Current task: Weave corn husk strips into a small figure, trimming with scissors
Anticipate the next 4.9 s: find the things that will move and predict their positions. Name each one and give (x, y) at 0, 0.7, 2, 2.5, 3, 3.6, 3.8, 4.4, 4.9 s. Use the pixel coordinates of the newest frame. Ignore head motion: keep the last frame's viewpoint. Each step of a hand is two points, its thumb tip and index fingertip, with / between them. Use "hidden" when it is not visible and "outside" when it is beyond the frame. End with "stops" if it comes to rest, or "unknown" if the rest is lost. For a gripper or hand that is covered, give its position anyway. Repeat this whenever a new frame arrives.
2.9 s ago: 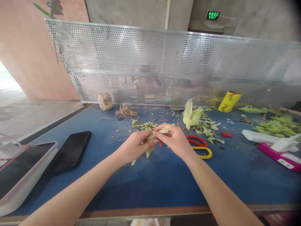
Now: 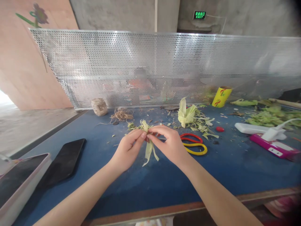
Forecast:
tied bunch of corn husk strips: (148, 139) (154, 139) (158, 144) (159, 145) (155, 142) (156, 144) (157, 145) (158, 147) (159, 148)
scissors with red and yellow handles: (188, 143) (188, 143) (184, 143) (190, 138) (188, 174) (185, 168) (185, 168) (186, 166) (186, 162)
left hand: (146, 134)/(147, 144) (147, 139)/(148, 134) (143, 139)/(147, 138) (144, 142)/(147, 144) (144, 140)/(146, 140) (146, 141)/(146, 143) (146, 140)/(145, 143) (147, 144)/(148, 147) (148, 145)/(148, 148)
right hand: (150, 136)/(146, 134) (150, 138)/(150, 139) (189, 143)/(185, 140) (194, 143)/(192, 133) (179, 169)/(186, 190) (172, 162)/(182, 180) (172, 162)/(182, 179) (173, 163)/(182, 172) (175, 161)/(184, 172)

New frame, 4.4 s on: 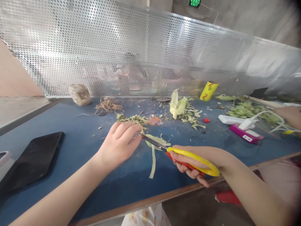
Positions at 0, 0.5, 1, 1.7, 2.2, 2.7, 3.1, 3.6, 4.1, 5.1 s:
tied bunch of corn husk strips: (150, 139) (151, 140) (150, 139) (148, 146) (148, 146) (147, 147) (146, 134) (133, 122) (145, 120) (139, 126)
scissors with red and yellow handles: (180, 156) (182, 152) (184, 150) (191, 149) (198, 148) (185, 140) stops
left hand: (140, 136)/(141, 139) (141, 137)/(141, 141) (142, 136)/(142, 141) (141, 133)/(141, 136) (193, 107)/(197, 104) (139, 141)/(155, 136) (134, 134)/(137, 134) (135, 128)/(138, 132) (139, 132)/(140, 136) (139, 133)/(135, 144)
right hand: (168, 154)/(175, 162) (170, 152)/(177, 162) (171, 151)/(180, 158) (185, 144)/(192, 155) (187, 150)/(198, 151) (183, 142)/(187, 139) (165, 133)/(160, 127) (131, 131)/(127, 129) (140, 124)/(137, 128) (140, 129)/(134, 130)

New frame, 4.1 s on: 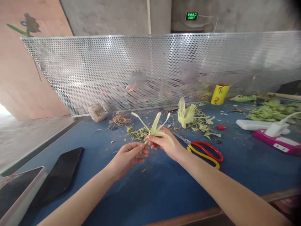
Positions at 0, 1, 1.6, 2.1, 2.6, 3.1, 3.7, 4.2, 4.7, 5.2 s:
tied bunch of corn husk strips: (152, 133) (146, 139) (141, 142) (142, 146) (147, 140) (144, 145) (150, 150) (144, 149) (147, 154) (150, 155)
left hand: (147, 146)/(148, 149) (147, 147)/(144, 158) (141, 145)/(143, 153) (145, 147)/(148, 147) (144, 145)/(145, 148) (145, 145)/(151, 151) (152, 158)/(154, 153) (146, 149)/(148, 146) (153, 160)/(156, 156) (153, 160)/(156, 157)
right hand: (147, 137)/(145, 141) (147, 142)/(142, 144) (149, 142)/(143, 139) (149, 144)/(144, 145) (149, 138)/(150, 147) (147, 146)/(148, 156) (147, 142)/(144, 145) (158, 152)/(144, 149) (148, 151)/(156, 151) (155, 146)/(158, 153)

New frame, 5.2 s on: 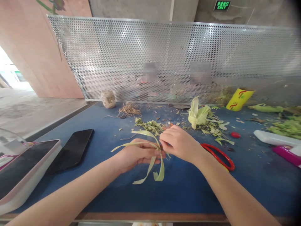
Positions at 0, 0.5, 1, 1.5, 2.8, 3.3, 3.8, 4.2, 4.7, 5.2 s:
tied bunch of corn husk strips: (157, 148) (155, 147) (156, 148) (155, 143) (152, 135) stops
left hand: (161, 153)/(163, 151) (160, 151)/(162, 148) (163, 151)/(163, 147) (159, 141)/(161, 142) (155, 138)/(157, 135) (154, 137)/(151, 140) (151, 136)/(153, 134) (153, 135)/(151, 128) (151, 134)/(145, 141) (153, 133)/(150, 137)
right hand: (164, 140)/(166, 147) (160, 144)/(153, 142) (161, 137)/(159, 142) (203, 113)/(204, 109) (157, 130)/(156, 131) (158, 130)/(156, 131) (157, 129)/(155, 132) (156, 134)/(155, 140) (153, 138)/(153, 140) (155, 136)/(155, 136)

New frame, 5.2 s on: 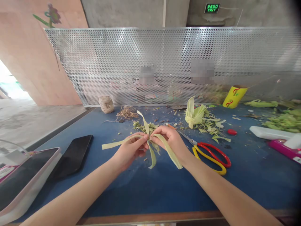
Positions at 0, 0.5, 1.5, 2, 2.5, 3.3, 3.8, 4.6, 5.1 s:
tied bunch of corn husk strips: (149, 138) (147, 136) (151, 141) (151, 141) (151, 142) (147, 148) (151, 138) stops
left hand: (149, 135)/(147, 139) (150, 138)/(152, 135) (155, 141)/(156, 145) (155, 141)/(155, 143) (155, 142)/(155, 142) (149, 139)/(149, 142) (152, 141)/(152, 141) (149, 140)/(148, 141) (151, 141)/(149, 142)
right hand: (151, 138)/(152, 138) (153, 132)/(149, 137) (153, 136)/(154, 140) (152, 137)/(152, 139) (156, 133)/(156, 136) (150, 152)/(151, 154) (155, 137)/(155, 139) (152, 146)/(160, 150) (156, 143)/(158, 143)

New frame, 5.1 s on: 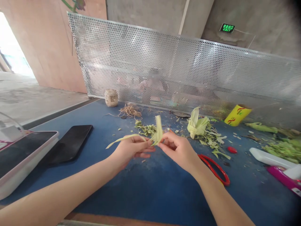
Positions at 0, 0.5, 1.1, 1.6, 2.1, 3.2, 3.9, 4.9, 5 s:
tied bunch of corn husk strips: (153, 139) (149, 150) (153, 144) (154, 144) (154, 142) (153, 150) (159, 158) stops
left hand: (155, 143)/(151, 143) (157, 151)/(154, 149) (159, 151)/(156, 148) (159, 149)/(156, 149) (155, 145)/(153, 147) (161, 154)/(156, 161) (164, 162)/(167, 162) (157, 165)/(164, 169) (157, 166)/(164, 168)
right hand: (159, 146)/(160, 147) (157, 156)/(157, 158) (158, 145)/(158, 147) (155, 145)/(157, 140) (160, 141)/(159, 138) (155, 150)/(155, 152) (167, 135)/(162, 136) (161, 158)/(160, 160) (161, 158)/(161, 161)

